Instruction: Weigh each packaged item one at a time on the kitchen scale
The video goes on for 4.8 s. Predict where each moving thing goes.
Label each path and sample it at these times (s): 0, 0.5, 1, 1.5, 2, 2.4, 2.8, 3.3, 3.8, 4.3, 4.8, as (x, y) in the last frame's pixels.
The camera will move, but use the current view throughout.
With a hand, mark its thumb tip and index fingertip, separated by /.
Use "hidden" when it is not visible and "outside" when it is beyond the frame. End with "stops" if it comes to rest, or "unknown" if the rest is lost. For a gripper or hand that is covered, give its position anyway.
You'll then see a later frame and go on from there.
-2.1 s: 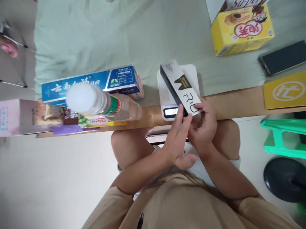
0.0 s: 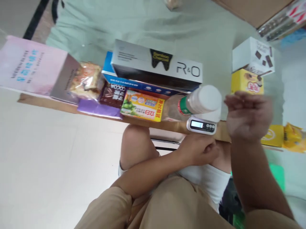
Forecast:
yellow soap packet: (293, 137) (293, 137) (293, 137) (296, 133) (257, 119) (218, 107) stops
left hand: (216, 150)/(208, 152) (218, 154)/(212, 158) (273, 157)/(268, 152) (299, 147)/(293, 133) (260, 147)/(260, 123) (226, 128)/(219, 109) (214, 126)/(207, 119) (209, 123)/(190, 132) (205, 118)/(203, 122) (209, 123)/(203, 129) (204, 125)/(202, 134)
right hand: (256, 112)/(245, 102) (272, 161)/(281, 163) (277, 154)/(298, 148) (283, 150)/(298, 142) unknown

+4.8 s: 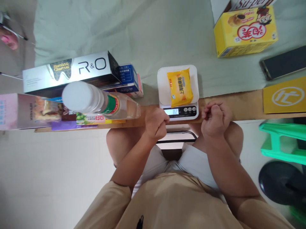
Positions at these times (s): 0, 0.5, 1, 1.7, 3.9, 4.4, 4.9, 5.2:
yellow soap packet: (180, 87) (179, 88) (176, 87) (151, 57) (138, 71) stops
round Dove jar: outside outside outside outside hidden hidden (253, 72) (190, 74)
left hand: (164, 116)/(165, 126) (171, 115)/(163, 128) (166, 118)/(162, 129) (168, 122)/(165, 132) unknown
right hand: (211, 103)/(206, 109) (190, 97)/(194, 89) (170, 97)/(179, 82) (155, 74)/(149, 56) unknown

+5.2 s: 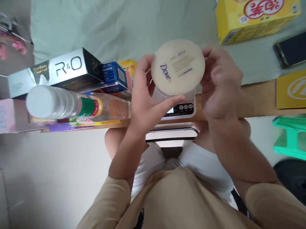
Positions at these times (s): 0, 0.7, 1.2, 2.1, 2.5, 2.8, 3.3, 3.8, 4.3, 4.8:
round Dove jar: (178, 69) (174, 73) (174, 73) (174, 73) (174, 73) (174, 73) (172, 75) (172, 75) (170, 77) (157, 61)
left hand: (185, 105)/(157, 58) (177, 98)/(150, 59) (173, 111)/(169, 107) (158, 104)/(155, 116) (151, 90)/(153, 103) (153, 100)/(161, 108) (178, 99)/(154, 66) (182, 99)/(157, 66) (174, 99)/(157, 70) (164, 94)/(140, 60)
right hand: (206, 68)/(192, 63) (210, 75)/(201, 66) (246, 68)/(225, 77) (238, 70)/(219, 79) (237, 70)/(219, 79) (235, 67)/(217, 80) (188, 92)/(194, 67) (176, 96)/(193, 57) (165, 99)/(172, 55) (161, 85)/(169, 42)

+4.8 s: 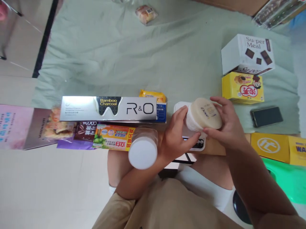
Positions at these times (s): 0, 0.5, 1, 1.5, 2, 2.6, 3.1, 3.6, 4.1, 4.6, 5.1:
round Dove jar: (204, 116) (153, 66) (124, 87) (128, 83) stops
yellow WATER box: (280, 149) (280, 149) (280, 149) (280, 149) (280, 149) (303, 153) outside (227, 124) (206, 116) stops
left hand: (200, 136)/(189, 109) (194, 143)/(196, 131) (196, 147)/(198, 147) (199, 149)/(202, 155) (227, 170)/(228, 174) (279, 161)/(271, 140) outside/(298, 155) (218, 159)/(203, 126) (198, 151)/(182, 120) (173, 183)/(169, 180) (174, 186)/(175, 187)
right hand: (200, 130)/(208, 101) (152, 92)/(150, 48) (130, 103)/(113, 78) (241, 117)/(231, 107) outside (303, 169)/outside unknown

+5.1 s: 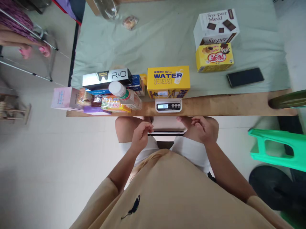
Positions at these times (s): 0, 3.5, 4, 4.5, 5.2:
yellow cream puff box: (215, 57) (214, 55) (214, 57) (172, 81) (166, 87)
right hand: (194, 123)/(191, 121) (227, 59)/(233, 53) (219, 65)/(225, 59) (184, 94)/(187, 83) (201, 107)/(197, 105)

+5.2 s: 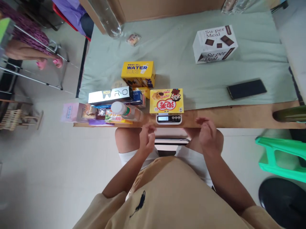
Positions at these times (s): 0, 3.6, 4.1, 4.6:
white Super Meal box: (215, 44) hidden hidden (198, 64)
right hand: (201, 122)/(197, 118) (224, 62)/(235, 52) unknown

